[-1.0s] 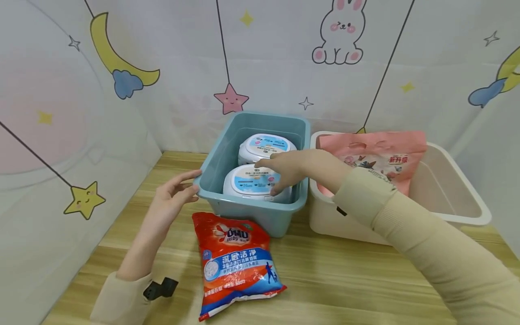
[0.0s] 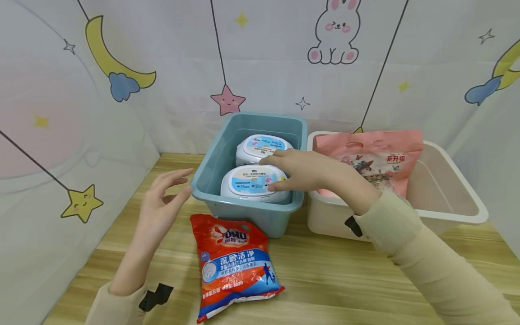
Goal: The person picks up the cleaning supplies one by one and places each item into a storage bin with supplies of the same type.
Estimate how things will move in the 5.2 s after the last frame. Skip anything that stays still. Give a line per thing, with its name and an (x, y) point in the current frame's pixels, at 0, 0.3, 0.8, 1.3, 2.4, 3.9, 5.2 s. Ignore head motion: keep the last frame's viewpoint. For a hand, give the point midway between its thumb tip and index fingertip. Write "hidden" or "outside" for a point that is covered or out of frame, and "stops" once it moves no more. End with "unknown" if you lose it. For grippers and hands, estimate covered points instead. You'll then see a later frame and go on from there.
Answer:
left hand: (189, 178) (190, 177) (198, 178) (207, 181) (222, 189) (231, 205) (243, 229)
right hand: (260, 177) (265, 176) (278, 173) (290, 174) (313, 181) (349, 193) (362, 191)

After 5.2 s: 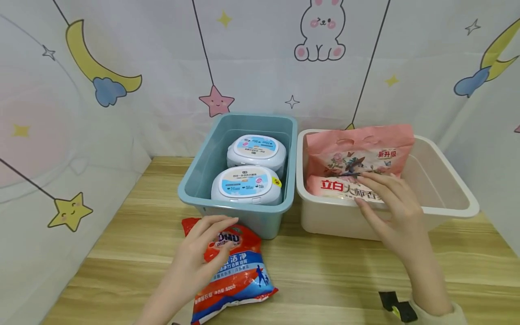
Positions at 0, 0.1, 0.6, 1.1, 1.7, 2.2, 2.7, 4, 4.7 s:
left hand: (232, 232) (235, 235) (242, 249) (249, 257) (247, 262) (246, 263) (241, 265) (240, 276) (237, 277)
right hand: (351, 189) (351, 189) (357, 189) (362, 190) (363, 189) (368, 191) (378, 197) (389, 203) (393, 207)

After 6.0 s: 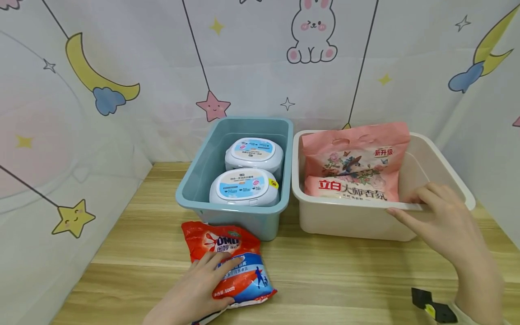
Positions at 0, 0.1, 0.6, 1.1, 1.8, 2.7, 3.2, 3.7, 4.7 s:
red and blue OMO detergent bag: (227, 267) (227, 267) (227, 267) (227, 267) (227, 266) (230, 269) (231, 274) (232, 276) (238, 277)
left hand: (238, 278) (238, 278) (239, 278) (239, 280) (236, 279) (239, 285) (243, 291) (245, 295) (249, 298)

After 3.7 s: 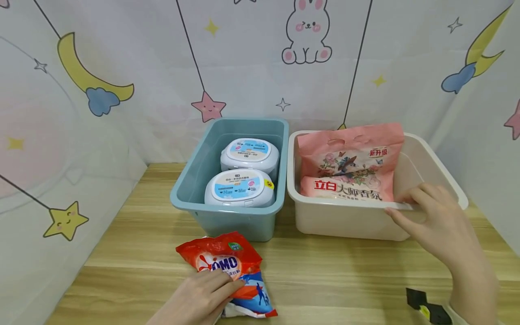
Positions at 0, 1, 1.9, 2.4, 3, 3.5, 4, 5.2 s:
red and blue OMO detergent bag: (227, 277) (233, 278) (244, 278) (251, 277) (255, 277) (257, 276) (260, 275) (265, 273)
left hand: (240, 296) (244, 299) (257, 305) (263, 306) (267, 309) (270, 310) (273, 309) (280, 311)

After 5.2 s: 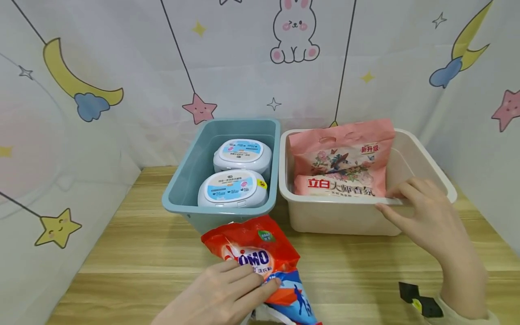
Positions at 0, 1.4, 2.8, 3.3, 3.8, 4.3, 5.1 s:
red and blue OMO detergent bag: (258, 273) (270, 264) (278, 257) (285, 250) (290, 245) (291, 230) (298, 201)
left hand: (272, 310) (284, 302) (287, 288) (291, 270) (296, 267) (297, 249) (306, 219)

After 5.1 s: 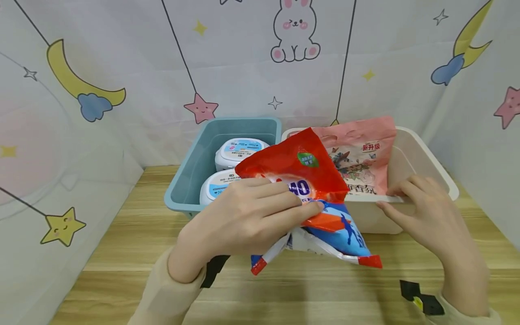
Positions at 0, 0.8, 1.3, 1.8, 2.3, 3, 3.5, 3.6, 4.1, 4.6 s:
red and blue OMO detergent bag: (298, 199) (307, 177) (313, 163) (315, 160) (314, 156) (323, 155) (329, 155) (330, 155) stops
left hand: (306, 217) (317, 188) (326, 172) (331, 167) (330, 163) (341, 159) (346, 157) (347, 157) (351, 153) (353, 152)

